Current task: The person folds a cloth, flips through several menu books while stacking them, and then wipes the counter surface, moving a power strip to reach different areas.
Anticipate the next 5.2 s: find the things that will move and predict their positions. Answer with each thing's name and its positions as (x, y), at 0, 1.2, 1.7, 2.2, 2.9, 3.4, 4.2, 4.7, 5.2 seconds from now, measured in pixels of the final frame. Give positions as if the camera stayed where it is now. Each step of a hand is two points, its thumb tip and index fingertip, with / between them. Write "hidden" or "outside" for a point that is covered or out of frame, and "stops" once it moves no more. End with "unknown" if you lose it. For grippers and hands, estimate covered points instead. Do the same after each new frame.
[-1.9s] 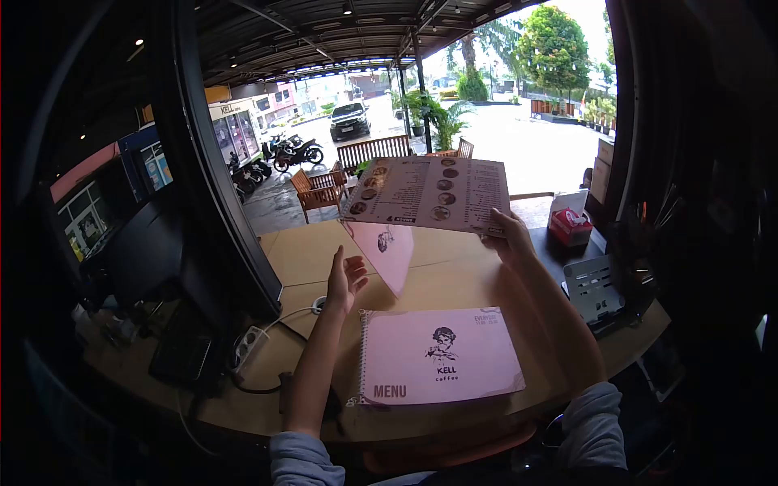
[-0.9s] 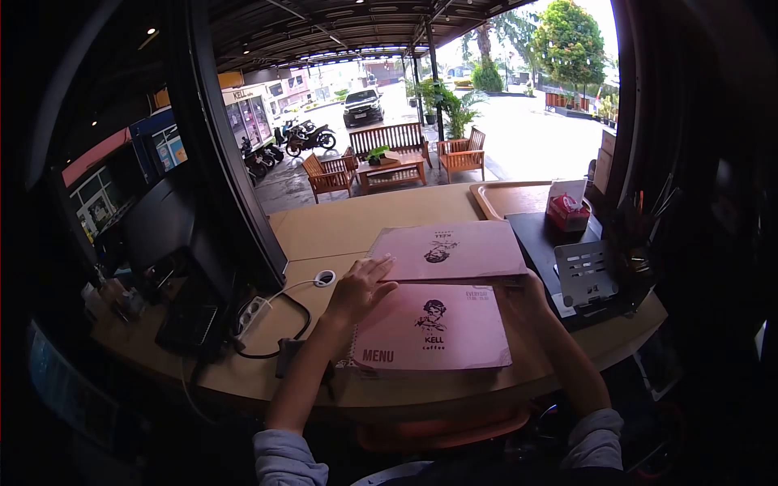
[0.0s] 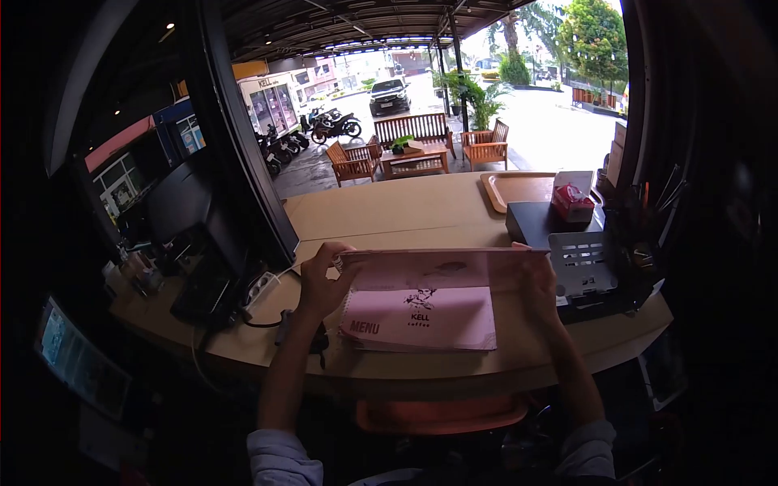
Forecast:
pink spiral-bound menu book: (440, 266) (415, 302) (419, 302) (421, 302) (399, 285) (390, 288) (403, 246) (434, 212) (434, 205)
stack of pink menu books: (419, 320) (419, 320) (419, 312) (422, 309) (403, 270) (395, 273) (406, 240) (437, 215) (435, 212)
left hand: (361, 260)/(350, 246) (344, 286)/(366, 299) (358, 276)/(376, 293) (356, 288)/(367, 299) (353, 300)/(351, 269) (356, 306)/(354, 275) (348, 250)/(322, 241) (466, 257)/(481, 272) (416, 230)/(429, 235)
right hand: (518, 263)/(520, 243) (474, 302)/(483, 292) (481, 304)/(489, 288) (480, 284)/(479, 281) (451, 267)/(468, 234) (423, 258)/(458, 188) (401, 229)/(413, 204) (434, 178)/(453, 180) (461, 194)/(466, 209)

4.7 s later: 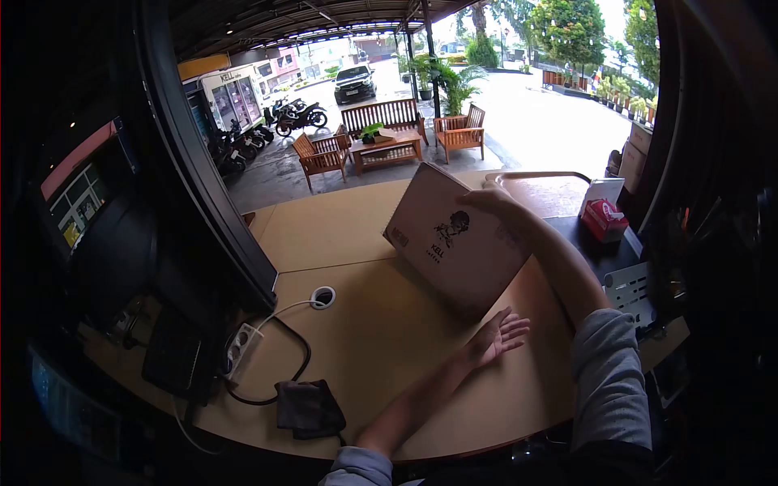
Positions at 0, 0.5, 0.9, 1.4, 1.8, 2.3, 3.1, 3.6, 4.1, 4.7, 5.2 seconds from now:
pink spiral-bound menu book: (456, 238) (452, 227) (431, 213) (414, 207) stops
stack of pink menu books: (458, 242) (452, 235) (434, 222) (417, 217) (416, 216) (417, 217) (413, 224) stops
dark gray cloth: (309, 408) (309, 408) (309, 408) (309, 408) (309, 408) (309, 408) (309, 408) (309, 408) (301, 414) (374, 324) (443, 368)
left hand: (507, 303)/(520, 315) (436, 264)/(448, 265) (404, 244)/(399, 243) (381, 271)/(376, 267) (394, 273)/(395, 271) (381, 259)/(355, 250) (389, 275)/(361, 260) (311, 364)/(310, 352) (288, 410)/(283, 408) (354, 344)/(350, 334) (320, 396)/(315, 376)
right hand: (458, 196)/(476, 194) (486, 212)/(486, 226) (448, 217)/(447, 233) (419, 210)/(424, 241) (410, 217)/(408, 224) (473, 233)/(483, 220) (467, 251)/(478, 231) (371, 361)/(367, 332) (302, 433)/(299, 398) (393, 336)/(368, 317) (418, 371)/(424, 335)

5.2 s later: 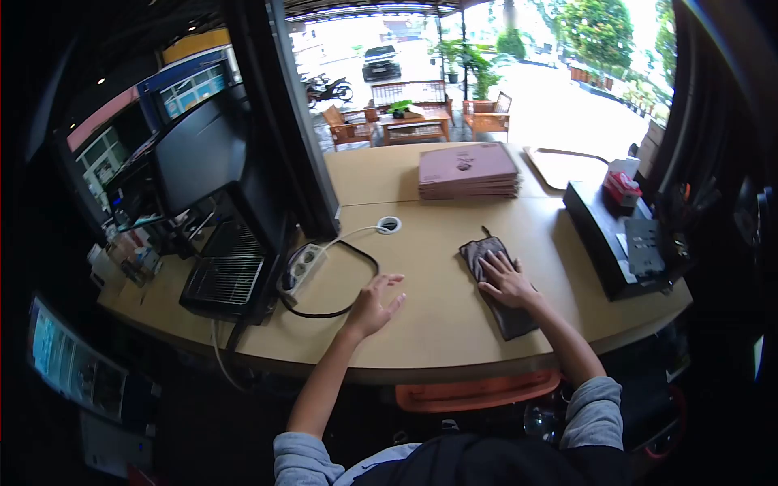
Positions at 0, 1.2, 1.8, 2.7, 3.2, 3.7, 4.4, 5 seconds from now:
dark gray cloth: (500, 286) (382, 286) (387, 285) (394, 283) (382, 275) (336, 336) (365, 348) (432, 291)
white power strip: (301, 270) (297, 242) (308, 275) (302, 270) (303, 269) (299, 263) (299, 273) (306, 283)
black power cable: (373, 278) (346, 310) (365, 315) (347, 261) (343, 249) (339, 242) (349, 261) (368, 259)
left hand: (402, 295)/(400, 276) (304, 251)/(273, 217) (315, 291)/(285, 255) (327, 274)/(300, 245) (317, 261)/(306, 242) (309, 253)/(299, 234) (319, 270)/(306, 242) (387, 293)/(365, 261)
right hand: (482, 282)/(486, 254) (362, 286)/(353, 267) unknown

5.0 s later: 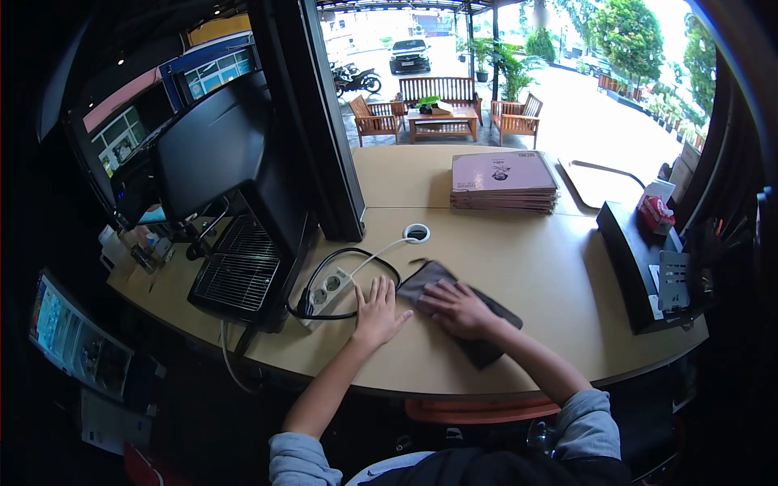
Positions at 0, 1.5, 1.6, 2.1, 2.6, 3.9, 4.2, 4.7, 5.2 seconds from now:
dark gray cloth: (459, 312) (373, 335) (358, 367) (532, 333) (574, 298) (593, 293) (503, 332) (613, 346) (454, 321)
black power cable: (394, 272) (361, 267) (366, 269) (383, 303) stops
left hand: (412, 310)/(390, 274) (337, 277)/(334, 273) (342, 280)/(337, 276) (366, 318)/(361, 300) (413, 317)/(406, 293) (531, 302)/(529, 273) (542, 306)/(540, 278) (514, 330)/(512, 303) (346, 381)/(335, 362)
right hand: (437, 316)/(424, 294) (346, 340)/(337, 314) (329, 378)/(310, 359) (511, 320)/(527, 300) (557, 291)/(570, 272) (577, 275)/(585, 259) (483, 344)/(474, 313) (599, 331)/(611, 311) (427, 326)/(420, 299)

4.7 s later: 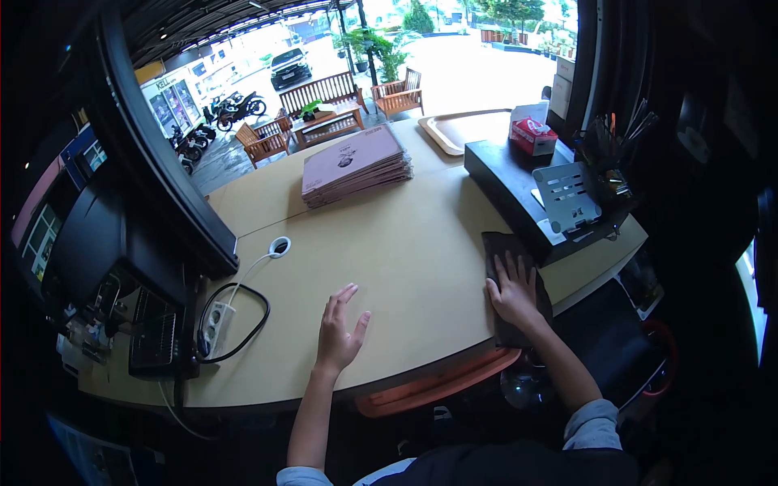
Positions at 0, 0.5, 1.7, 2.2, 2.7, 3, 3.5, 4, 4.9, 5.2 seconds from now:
dark gray cloth: (514, 289) (324, 319) (232, 408) (389, 340) (197, 402) (195, 404) (256, 389) (398, 335) (478, 235) (512, 308)
left hand: (367, 312)/(354, 286) (240, 400)/(227, 387) (225, 433)/(212, 425) (230, 410)/(211, 401) (188, 419)/(173, 413) (181, 417)/(174, 412) (219, 404)/(203, 396) (327, 372)/(311, 354) (444, 317)/(417, 288) (448, 320)/(428, 290)
right hand: (488, 279)/(498, 254) (302, 331)/(287, 308) (236, 432)/(208, 415) (365, 343)/(377, 312) (199, 422)/(183, 391) (197, 418)/(181, 391) (253, 408)/(243, 377) (376, 344)/(383, 311) (459, 222)/(473, 202) (495, 309)/(502, 280)

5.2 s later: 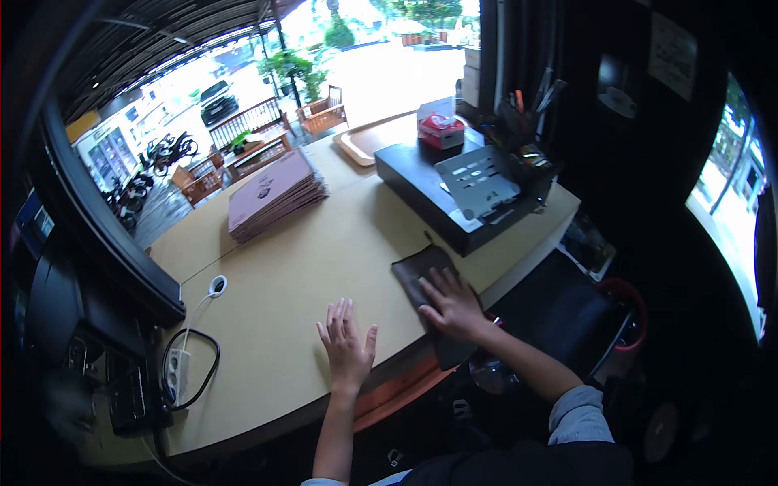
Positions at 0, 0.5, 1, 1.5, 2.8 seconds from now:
dark gray cloth: (440, 301) (522, 264) (565, 207) (561, 207) (229, 369)
left hand: (376, 326)/(350, 300) (521, 278)/(517, 251) (538, 254)/(533, 230) (521, 266)/(515, 238) (158, 379)/(158, 375)
right hand: (422, 306)/(424, 276) (519, 263)/(511, 249) (567, 202)/(565, 195) (556, 217)/(554, 203) (208, 387)/(194, 370)

